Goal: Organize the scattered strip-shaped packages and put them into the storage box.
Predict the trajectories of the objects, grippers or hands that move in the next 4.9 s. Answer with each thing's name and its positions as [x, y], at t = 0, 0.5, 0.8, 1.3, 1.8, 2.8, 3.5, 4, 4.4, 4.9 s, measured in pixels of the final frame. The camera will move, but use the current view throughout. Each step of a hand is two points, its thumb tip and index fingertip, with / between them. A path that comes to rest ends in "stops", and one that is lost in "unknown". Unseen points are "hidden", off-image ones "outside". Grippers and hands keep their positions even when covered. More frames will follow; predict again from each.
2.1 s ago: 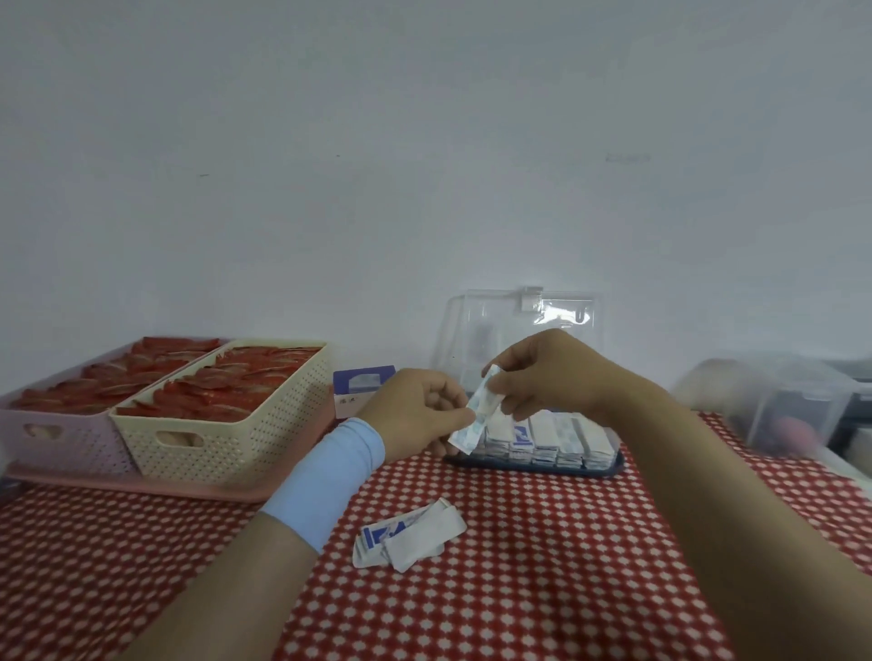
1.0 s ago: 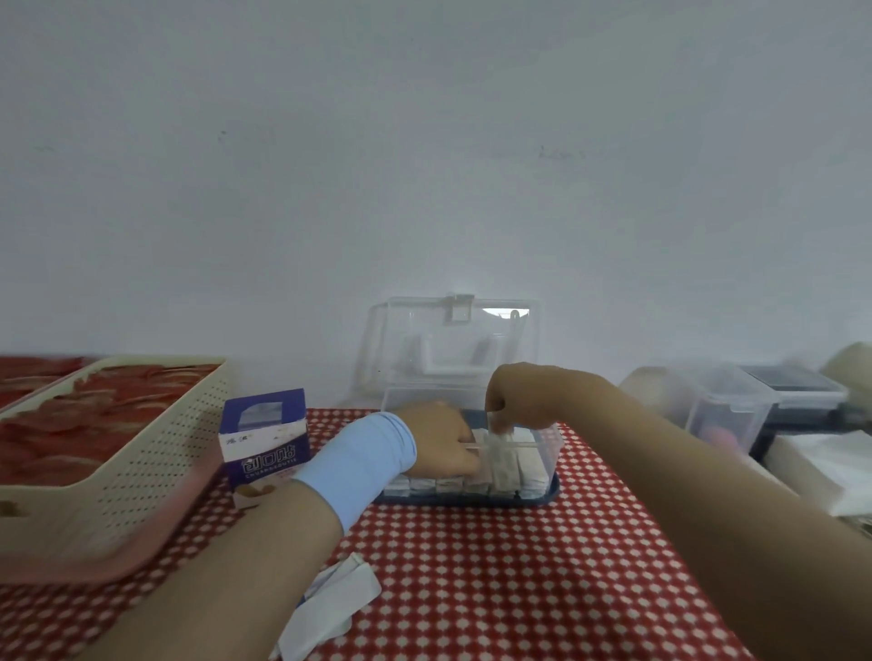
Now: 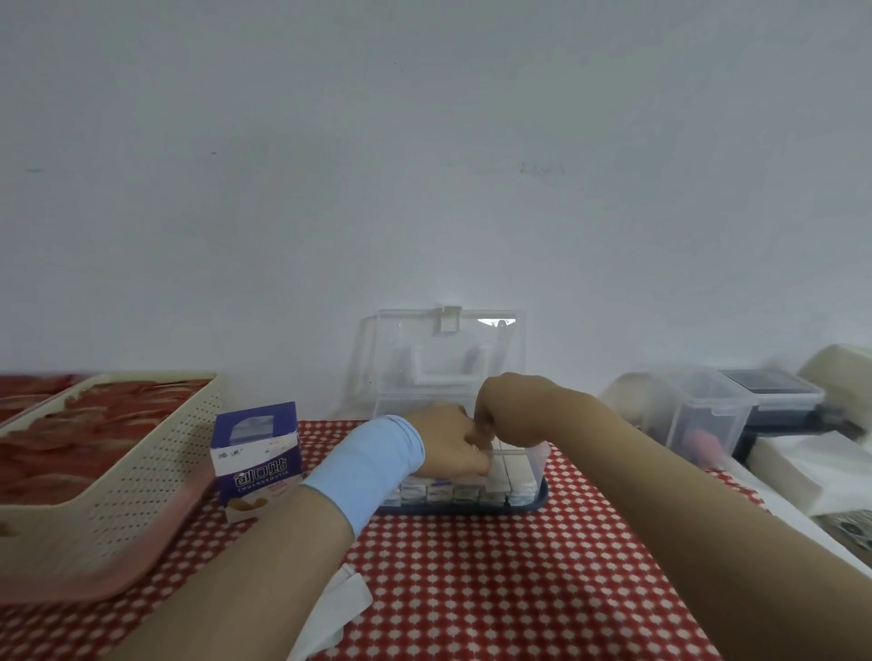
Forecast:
white bandage strips: [335, 606] [335, 606] [321, 616] [347, 572] [393, 569] [399, 456] [378, 438] [381, 464] [440, 395] [443, 442]
blue and white bandage strips: [295, 603] [295, 603] [307, 590] [318, 638] [356, 594] [349, 597] stops
left hand: [490, 463]/[475, 464] [362, 551]/[353, 524] outside/[284, 607] [333, 593]/[325, 580] [390, 553]/[385, 555] [370, 519]/[369, 513] [370, 431]/[384, 427] [382, 446]/[412, 436] [436, 392]/[441, 394] [423, 459]/[382, 475]
right hand: [498, 425]/[488, 434] [388, 481]/[371, 481] [328, 606]/[295, 574] [355, 585]/[351, 557] [398, 553]/[397, 537] [390, 450]/[391, 446] [362, 489]/[390, 457] [380, 439]/[388, 418] [443, 369]/[442, 373] [450, 423]/[454, 421]

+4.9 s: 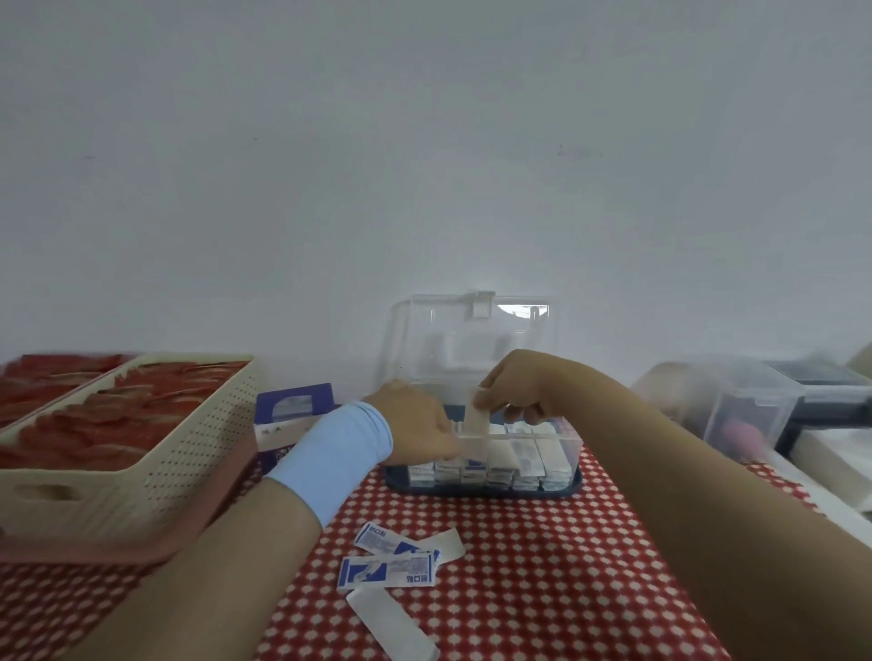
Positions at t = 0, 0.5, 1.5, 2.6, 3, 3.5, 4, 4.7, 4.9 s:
white bandage strips: [476, 427] [473, 456] hidden hidden hidden hidden hidden hidden hidden
blue and white bandage strips: [388, 570] [388, 570] [388, 570] [395, 550] [393, 527] [386, 546] [400, 531] [346, 463] [363, 492]
left hand: [459, 440]/[417, 455] [467, 438]/[460, 434] [402, 508]/[417, 486] [401, 566]/[397, 549] [398, 545]/[399, 529] [387, 563]/[385, 562] [390, 548]/[392, 526] [349, 440]/[370, 438] [366, 465]/[381, 482]
right hand: [483, 407]/[486, 406] [469, 425]/[484, 430] [430, 483]/[419, 492] [399, 582]/[413, 546] [420, 530]/[419, 520] [399, 565]/[404, 540] [420, 546]/[414, 533] [335, 497]/[367, 454] [340, 591]/[361, 515]

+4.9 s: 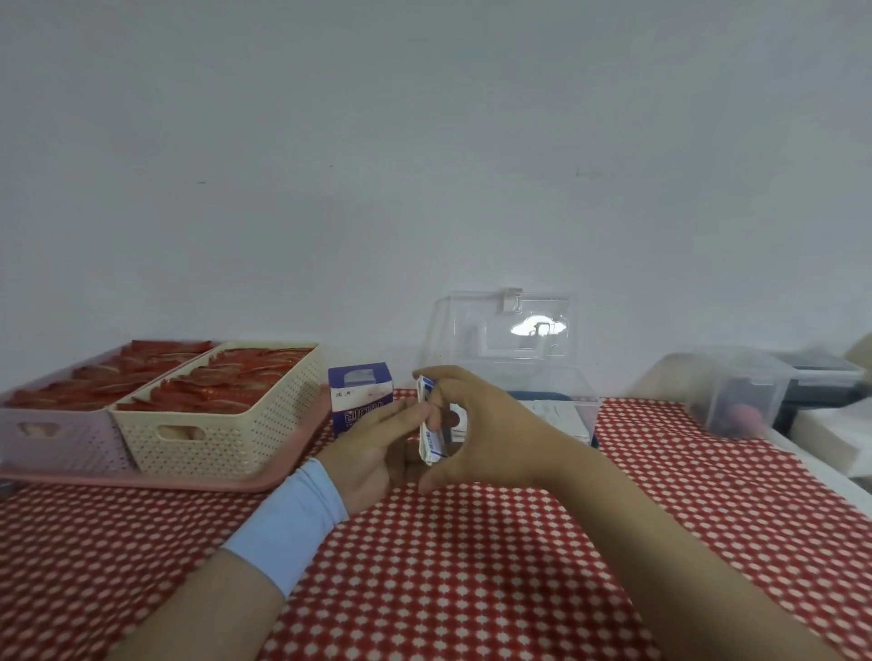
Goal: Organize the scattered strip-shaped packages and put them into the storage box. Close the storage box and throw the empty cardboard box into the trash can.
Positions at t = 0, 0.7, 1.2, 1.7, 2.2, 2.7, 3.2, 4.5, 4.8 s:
blue and white bandage strips: [431, 420] [446, 450] [513, 381] [570, 383] [572, 410] [579, 419] [580, 413] [576, 412] hidden
clear storage box with hinged lid: [514, 375] [514, 375] [514, 375] [514, 375] [514, 375] [514, 375] [514, 375] [522, 388] [521, 397]
left hand: [431, 403]/[442, 416] [448, 440]/[468, 430] [519, 381]/[509, 384] [558, 403]/[551, 408] [555, 422]/[539, 434] [566, 418]/[573, 406] [572, 415]/[570, 409] [480, 377]/[477, 335] [485, 398]/[488, 355]
right hand: [417, 486]/[431, 434] [453, 419]/[444, 424] [520, 367]/[523, 372] [574, 373]/[576, 375] [563, 394]/[564, 391] [562, 395]/[565, 390] [565, 383]/[564, 390] [573, 374]/[563, 341] [547, 392]/[546, 354]

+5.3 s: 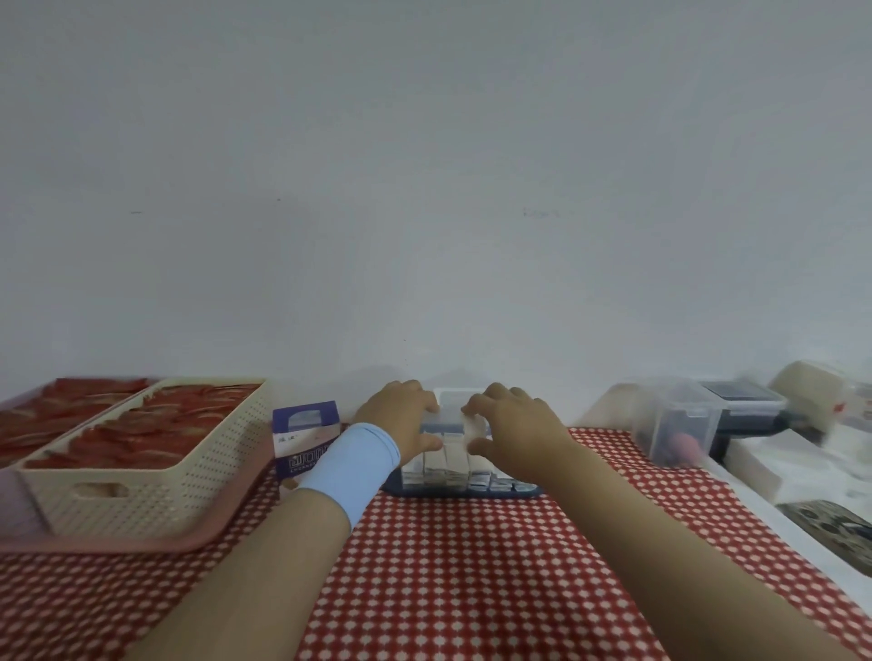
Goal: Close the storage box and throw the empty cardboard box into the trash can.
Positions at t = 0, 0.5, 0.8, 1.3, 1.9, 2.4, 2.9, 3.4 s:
blue and white cardboard box: [305, 440] [305, 440] [306, 450] [299, 453] [366, 379] [805, 462] outside outside
left hand: [443, 432]/[439, 398] [321, 397]/[312, 373] [287, 443]/[295, 396] [286, 450]/[298, 421] [363, 379]/[375, 346] [793, 459]/[795, 380] outside outside
right hand: [464, 438]/[463, 406] [363, 406]/[358, 371] [316, 433]/[317, 390] [311, 435]/[305, 441] [384, 380]/[387, 346] [830, 464]/[818, 394] outside outside

